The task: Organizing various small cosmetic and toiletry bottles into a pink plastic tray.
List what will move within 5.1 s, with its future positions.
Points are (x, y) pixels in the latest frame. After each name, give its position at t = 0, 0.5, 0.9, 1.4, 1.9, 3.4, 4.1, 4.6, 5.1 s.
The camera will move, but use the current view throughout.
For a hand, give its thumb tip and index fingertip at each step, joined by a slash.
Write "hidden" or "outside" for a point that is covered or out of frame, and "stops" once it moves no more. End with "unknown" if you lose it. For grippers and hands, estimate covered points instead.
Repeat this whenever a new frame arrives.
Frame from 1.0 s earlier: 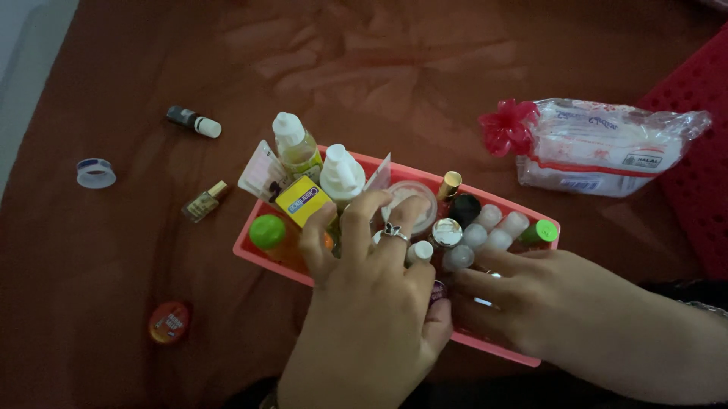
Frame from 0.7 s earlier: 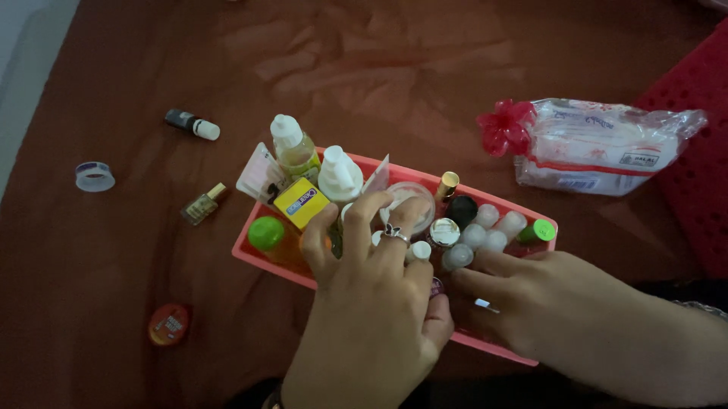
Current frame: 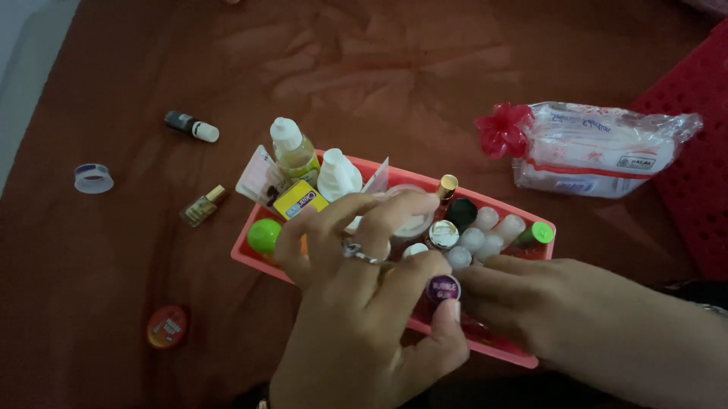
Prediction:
purple-labelled bubble gum bottle: (444, 291) (378, 313) (411, 351) hidden hidden hidden hidden hidden hidden
bunch of silver-capped perfume bottles: hidden (536, 349) (482, 378) (361, 369) (220, 354) (216, 348) stops
small bottle with frosted cap: (457, 259) (457, 259) (460, 260) (463, 260) (466, 274) (449, 296) stops
small bottle with frosted cap: (489, 247) (489, 247) hidden hidden hidden (502, 278) (473, 309) stops
small bottle with frosted cap: (471, 240) (471, 240) (471, 240) (471, 240) (471, 240) (471, 240) (471, 240) (483, 247) (465, 275)
left hand: (456, 312)/(433, 275) (391, 355)/(407, 301) (450, 370)/(431, 297) (325, 366)/(355, 311) (178, 341)/(190, 314) (167, 368)/(179, 311) (163, 369)/(171, 312) (168, 365)/(173, 316) (172, 352)/(180, 315)
right hand: (524, 357)/(491, 324) (572, 370)/(508, 324) (526, 400)/(446, 364) (487, 300)/(457, 254) (502, 346)/(456, 279) (506, 307)/(512, 285) (504, 302)/(482, 270) (499, 282)/(490, 246) (511, 322)/(464, 282)

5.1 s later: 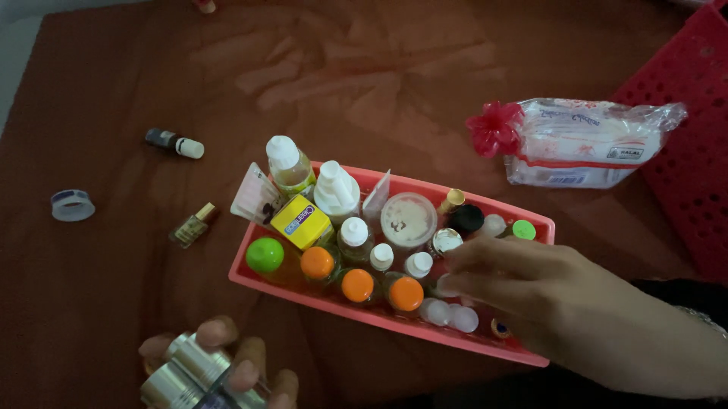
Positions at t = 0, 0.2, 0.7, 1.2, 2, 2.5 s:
small bottle with frosted cap: (510, 235) (510, 235) (491, 253) (473, 288) (472, 294) (472, 294)
small bottle with frosted cap: (493, 226) (493, 226) (493, 226) (493, 226) (496, 230) (480, 265)
left hand: (153, 382)/(159, 344) (151, 372)/(154, 348) (156, 398)/(161, 339) (156, 374)/(159, 338) (170, 341)/(203, 332) (166, 343)/(189, 336)
right hand: (501, 327)/(453, 289) (498, 343)/(441, 280) (523, 288)/(491, 240) (507, 323)/(475, 274) (505, 261)/(496, 227) (495, 294)/(481, 253)

